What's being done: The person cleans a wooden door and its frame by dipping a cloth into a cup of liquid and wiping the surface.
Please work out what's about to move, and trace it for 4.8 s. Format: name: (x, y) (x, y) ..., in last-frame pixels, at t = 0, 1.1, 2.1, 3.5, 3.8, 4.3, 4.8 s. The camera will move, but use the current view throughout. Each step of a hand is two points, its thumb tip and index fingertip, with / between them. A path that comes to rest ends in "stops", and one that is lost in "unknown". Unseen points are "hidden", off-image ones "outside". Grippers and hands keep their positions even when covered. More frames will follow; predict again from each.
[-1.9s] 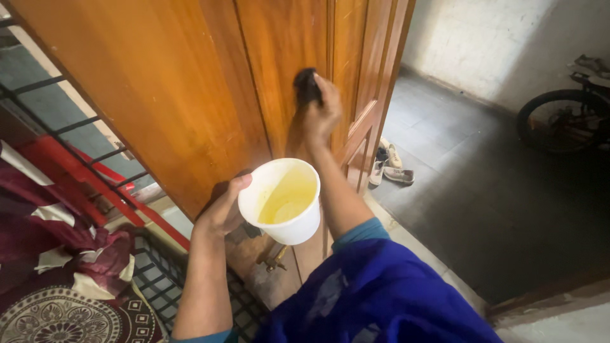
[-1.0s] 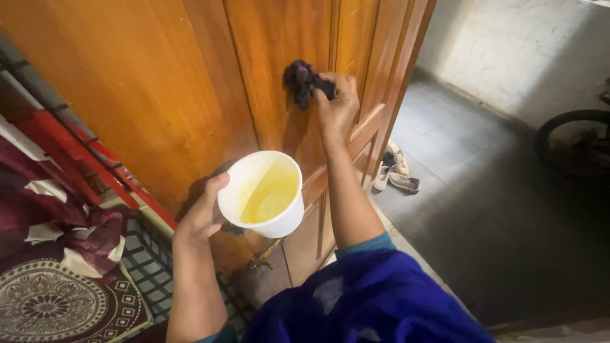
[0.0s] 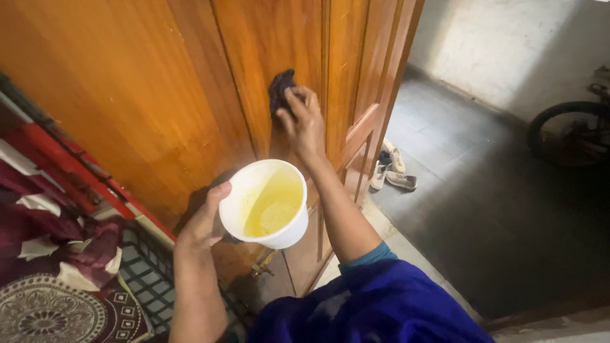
white plastic cup: (265, 203) (314, 136) (331, 125) (264, 233) (214, 249) (223, 265) (341, 263)
dark cloth: (281, 92) (349, 45) outside (253, 182) (256, 194) (293, 220) (508, 282)
wooden panelled door: (267, 114) (267, 114) (267, 114) (267, 114) (297, 136) (315, 138) (444, 166)
left hand: (226, 184)/(253, 182) (278, 120)/(301, 120) (300, 109)/(320, 115) (220, 215)/(244, 210) (170, 233)/(198, 228) (182, 251)/(212, 246) (325, 224)/(342, 234)
right hand: (287, 108)/(288, 93) (351, 52)/(354, 39) outside (268, 200)/(264, 191) (261, 203)/(263, 189) (298, 221)/(300, 208) (492, 278)/(493, 266)

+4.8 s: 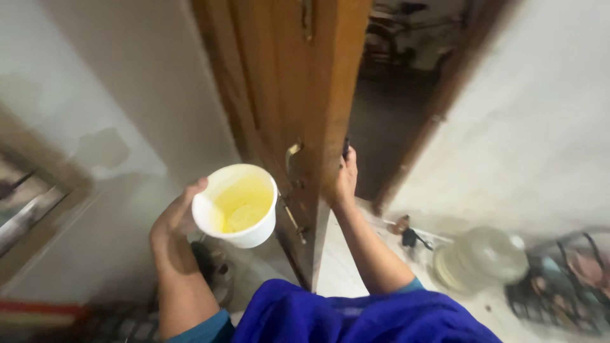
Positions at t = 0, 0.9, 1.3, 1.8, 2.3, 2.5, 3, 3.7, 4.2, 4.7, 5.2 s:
white plastic cup: (236, 204) (398, 144) (403, 125) (392, 119) (392, 122) (395, 117) (415, 100) (383, 72) (383, 70) (386, 68) (386, 77)
dark cloth: (346, 149) (472, 84) (449, 110) (436, 129) (443, 110) (446, 97) (447, 64) (379, 134) (395, 133) (487, 14) outside
wooden panelled door: (291, 105) (337, 73) (337, 73) (337, 73) (353, 68) (363, 64) (377, 38) (363, 1) stops
left hand: (203, 179)/(226, 183) (397, 113)/(397, 114) (401, 97)/(411, 107) (391, 91)/(402, 107) (386, 94)/(390, 104) (394, 92)/(398, 107) (419, 71)/(428, 81) (387, 45)/(401, 59) (385, 44)/(399, 63) (385, 44)/(399, 62) (382, 55)/(389, 72)
right hand: (337, 152)/(335, 145) (477, 83)/(480, 73) (453, 108)/(454, 99) (440, 130)/(441, 120) (442, 111)/(440, 103) (450, 97)/(452, 87) (453, 67)/(457, 55) (382, 127)/(391, 129) (396, 131)/(402, 132) (486, 27)/(492, 14) (488, 6)/(489, 1)

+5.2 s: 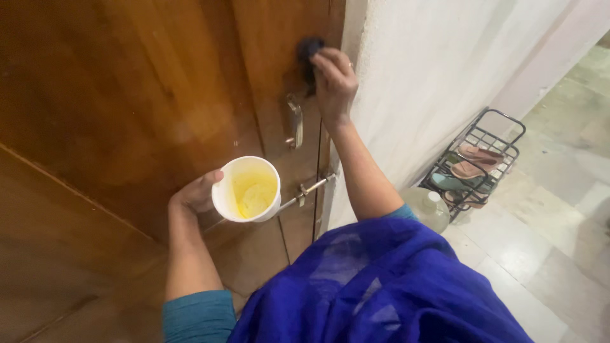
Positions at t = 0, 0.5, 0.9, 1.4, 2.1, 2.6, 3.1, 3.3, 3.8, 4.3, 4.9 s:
white plastic cup: (247, 190) (226, 186) (220, 206) (219, 207) (227, 211) (208, 262) (162, 273) (146, 282) (125, 274) (121, 278) (99, 288)
dark cloth: (309, 57) (284, 49) (299, 53) (293, 77) (276, 157) (255, 194) (218, 212) (210, 156) (199, 135) (197, 138) (162, 76)
left hand: (219, 174)/(241, 176) (194, 179)/(214, 178) (187, 188)/(221, 174) (184, 187)/(224, 177) (198, 192)/(226, 183) (180, 252)/(196, 242) (124, 275)/(138, 261) (105, 285)/(121, 269) (76, 276)/(110, 259) (70, 285)/(102, 266) (37, 301)/(73, 275)
right hand: (318, 63)/(316, 58) (295, 60)/(292, 56) (301, 68)/(298, 61) (300, 87)/(300, 75) (282, 149)/(279, 147) (263, 189)/(262, 184) (225, 207)/(222, 203) (219, 152)/(216, 149) (202, 152)/(196, 147) (208, 141)/(199, 131) (172, 84)/(162, 69)

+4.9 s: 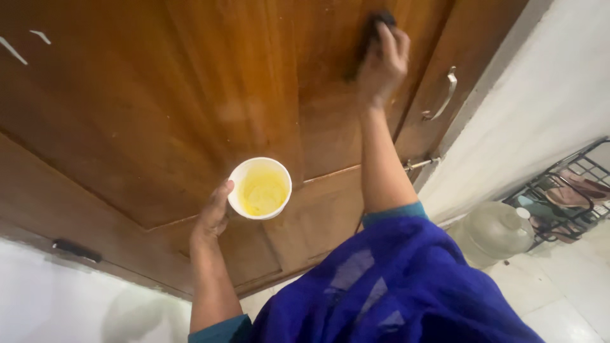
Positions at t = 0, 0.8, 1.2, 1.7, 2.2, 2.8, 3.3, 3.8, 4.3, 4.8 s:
white plastic cup: (260, 189) (258, 178) (225, 202) (210, 210) (208, 219) (175, 245) (138, 280) (122, 300) (151, 269) (220, 239)
dark cloth: (376, 32) (303, 108) (286, 96) (257, 147) (226, 150) (163, 165) (109, 140) (172, 217) hidden hidden
left hand: (230, 182)/(242, 176) (229, 174)/(240, 169) (195, 205)/(204, 200) (177, 213)/(189, 212) (178, 214)/(193, 210) (140, 235)/(157, 227) (93, 284)/(120, 267) (75, 324)/(101, 306) (120, 298)/(130, 289) (213, 251)/(213, 250)
right hand: (379, 40)/(379, 27) (310, 114)/(306, 104) (299, 102)/(295, 94) (267, 156)/(253, 144) (239, 153)/(229, 143) (182, 178)/(163, 167) (121, 137)/(91, 121) (192, 218)/(173, 215) (274, 222)/(267, 223) (281, 203)/(273, 203)

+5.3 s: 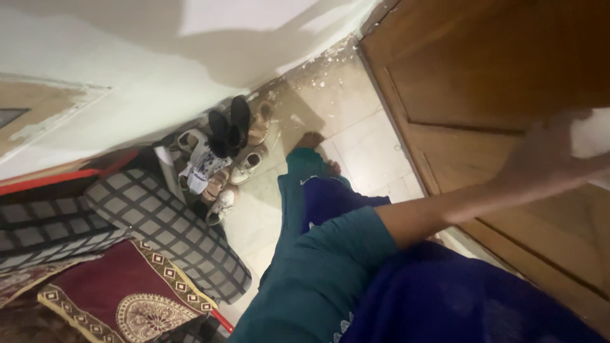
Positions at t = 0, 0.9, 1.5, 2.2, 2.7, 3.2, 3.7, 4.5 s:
white plastic cup: (593, 138) outside outside outside (554, 139) (565, 198) outside outside
dark cloth: hidden outside outside outside (585, 238) (594, 235) outside outside
left hand: outside/(581, 123) outside outside outside (583, 106)/(564, 107) (608, 172)/(580, 171) outside outside

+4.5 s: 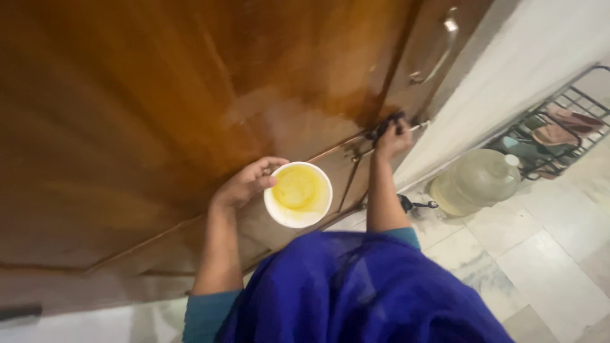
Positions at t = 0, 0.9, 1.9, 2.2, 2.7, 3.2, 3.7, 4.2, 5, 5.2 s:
white plastic cup: (298, 194) (288, 194) (247, 243) (212, 271) (110, 327) outside outside (47, 335) (91, 324) (99, 328)
dark cloth: (385, 127) (313, 204) (258, 267) (236, 298) (151, 338) (94, 341) outside outside (13, 276) outside
left hand: (274, 182)/(286, 166) (279, 190)/(267, 167) (253, 247)/(216, 212) (226, 274)/(184, 244) (134, 325)/(69, 313) outside outside outside outside outside
right hand: (393, 120)/(398, 115) (317, 200)/(310, 188) (239, 256)/(236, 240) (206, 279)/(200, 261) (113, 312)/(105, 310) (78, 335)/(60, 332) outside outside (47, 275)/(15, 279) outside

